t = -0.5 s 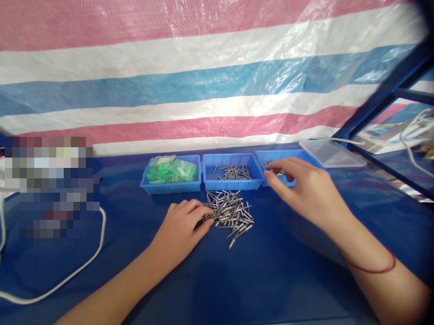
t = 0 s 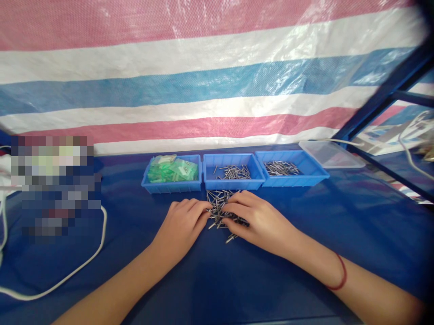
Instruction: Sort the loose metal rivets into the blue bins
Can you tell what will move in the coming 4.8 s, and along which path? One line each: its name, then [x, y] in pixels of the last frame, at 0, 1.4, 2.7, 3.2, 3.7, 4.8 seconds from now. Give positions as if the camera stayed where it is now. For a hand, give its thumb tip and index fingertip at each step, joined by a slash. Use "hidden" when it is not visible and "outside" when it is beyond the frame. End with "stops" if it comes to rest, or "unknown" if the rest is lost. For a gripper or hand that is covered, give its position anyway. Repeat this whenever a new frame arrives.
left hand: [208, 214]/[212, 213] [214, 215]/[217, 214] [208, 211]/[210, 215] [218, 220]/[219, 223] [213, 216]/[214, 217] [231, 240]/[232, 240]
right hand: [226, 220]/[223, 217] [226, 216]/[223, 218] [224, 220]/[221, 220] [228, 213]/[227, 216] [229, 213]/[224, 217] [246, 272]/[253, 250]

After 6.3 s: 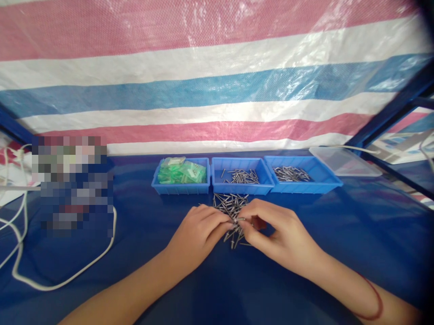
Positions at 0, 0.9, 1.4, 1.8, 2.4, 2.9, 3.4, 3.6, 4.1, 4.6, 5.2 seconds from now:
silver metal rivet: hidden hidden hidden hidden [233, 220] [230, 216] [231, 213] [259, 184] hidden hidden hidden
silver metal rivet: hidden hidden hidden hidden [258, 274] [258, 274] [258, 274] [258, 274] [259, 281] [234, 229] [233, 223]
left hand: [230, 226]/[231, 228] [224, 218]/[225, 220] [240, 248]/[241, 235] [238, 239]/[237, 240] [226, 220]/[227, 223] [223, 215]/[225, 216] [223, 215]/[226, 217] [229, 227]/[231, 222] [256, 273]/[249, 273] [229, 224]/[232, 228] [227, 221]/[228, 225]
right hand: [245, 223]/[242, 228] [237, 222]/[234, 226] [299, 164]/[296, 165] [288, 171]/[285, 170] [242, 223]/[240, 226] [235, 220]/[233, 231] [237, 217]/[236, 219] [264, 187]/[263, 190] [278, 177]/[276, 172] [236, 232]/[235, 240] [234, 230]/[235, 236]

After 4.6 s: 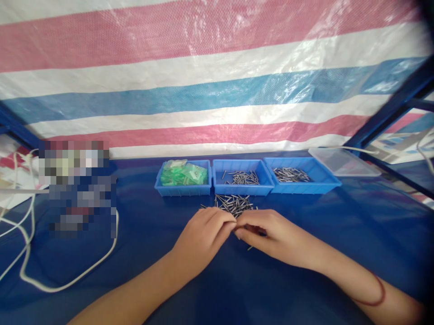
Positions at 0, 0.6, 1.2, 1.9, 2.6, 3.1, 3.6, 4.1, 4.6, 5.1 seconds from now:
silver metal rivet: [235, 227] [234, 222] [237, 217] hidden hidden hidden hidden hidden hidden hidden
silver metal rivet: hidden hidden hidden hidden [232, 222] [232, 218] [240, 209] hidden hidden hidden
silver metal rivet: hidden hidden hidden hidden hidden hidden hidden [234, 227] [232, 221] [233, 216]
left hand: [231, 224]/[234, 228] [229, 222]/[230, 225] [228, 225]/[231, 223] [225, 228]/[225, 226] [229, 222]/[230, 214] [228, 220]/[230, 221] [230, 223]/[231, 217] [228, 230]/[228, 231] [227, 220]/[230, 223] [231, 222]/[231, 223]
right hand: [238, 232]/[237, 240] [236, 230]/[237, 235] [245, 213]/[247, 220] [276, 179]/[272, 180] [237, 225]/[236, 233] [238, 224]/[235, 227] [251, 206]/[253, 212] [280, 172]/[280, 167] [237, 225]/[234, 228] [239, 216]/[241, 219]

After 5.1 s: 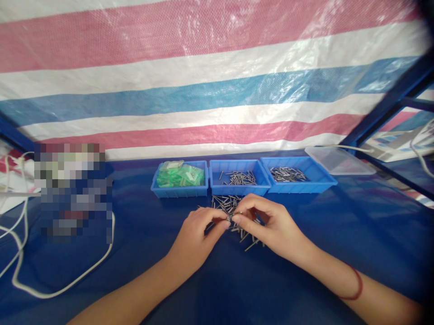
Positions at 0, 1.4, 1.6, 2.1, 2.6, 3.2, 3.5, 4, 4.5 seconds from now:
silver metal rivet: hidden hidden hidden [223, 224] [223, 225] [226, 216] [227, 218] [230, 213] hidden
left hand: [227, 224]/[228, 225] [218, 226]/[220, 224] [218, 225]/[218, 225] [220, 226]/[219, 225] [218, 224]/[217, 225] [220, 217]/[221, 220] [222, 220]/[224, 223] [221, 221]/[226, 220] [222, 244]/[217, 237]
right hand: [235, 218]/[237, 220] [247, 203]/[243, 201] [234, 224]/[232, 225] [231, 226]/[228, 228] [230, 226]/[229, 230] [233, 219]/[234, 225] [232, 224]/[227, 228] [242, 213]/[240, 215] [281, 168]/[284, 163]

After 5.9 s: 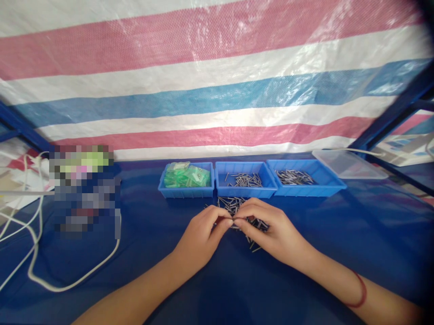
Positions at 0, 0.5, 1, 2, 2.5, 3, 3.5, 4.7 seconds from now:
silver metal rivet: hidden hidden hidden [231, 227] [232, 217] [234, 220] [231, 218] hidden
left hand: [231, 222]/[232, 225] [231, 223]/[232, 227] [229, 221]/[227, 225] [222, 225]/[225, 226] [230, 223]/[231, 220] [232, 225]/[230, 228] [229, 223]/[226, 226] [224, 220]/[229, 221]
right hand: [239, 221]/[236, 225] [241, 218]/[244, 223] [243, 218]/[242, 223] [284, 176]/[282, 175] [240, 221]/[235, 223] [241, 219]/[242, 222] [241, 222]/[238, 224] [239, 227]/[236, 234]

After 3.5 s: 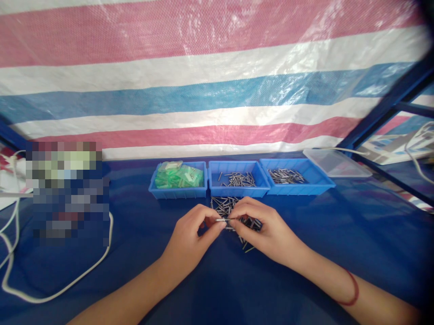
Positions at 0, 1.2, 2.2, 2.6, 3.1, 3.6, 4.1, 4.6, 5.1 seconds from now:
silver metal rivet: hidden [225, 224] [225, 221] [226, 214] hidden hidden hidden hidden hidden
silver metal rivet: hidden hidden hidden hidden hidden hidden [202, 222] [197, 225] [213, 219]
left hand: [222, 224]/[219, 228] [217, 222]/[222, 222] [219, 222]/[222, 222] [217, 221]/[222, 219] [210, 219]/[211, 212] [209, 218]/[213, 210] [201, 215]/[203, 214] [197, 220]/[209, 223] [207, 220]/[211, 225]
right hand: [234, 223]/[231, 226] [232, 228]/[229, 236] [229, 228]/[227, 231] [239, 214]/[235, 217] [300, 169]/[302, 172] [252, 198]/[249, 200] [246, 205]/[244, 210] [242, 210]/[242, 216] [236, 226]/[231, 223]

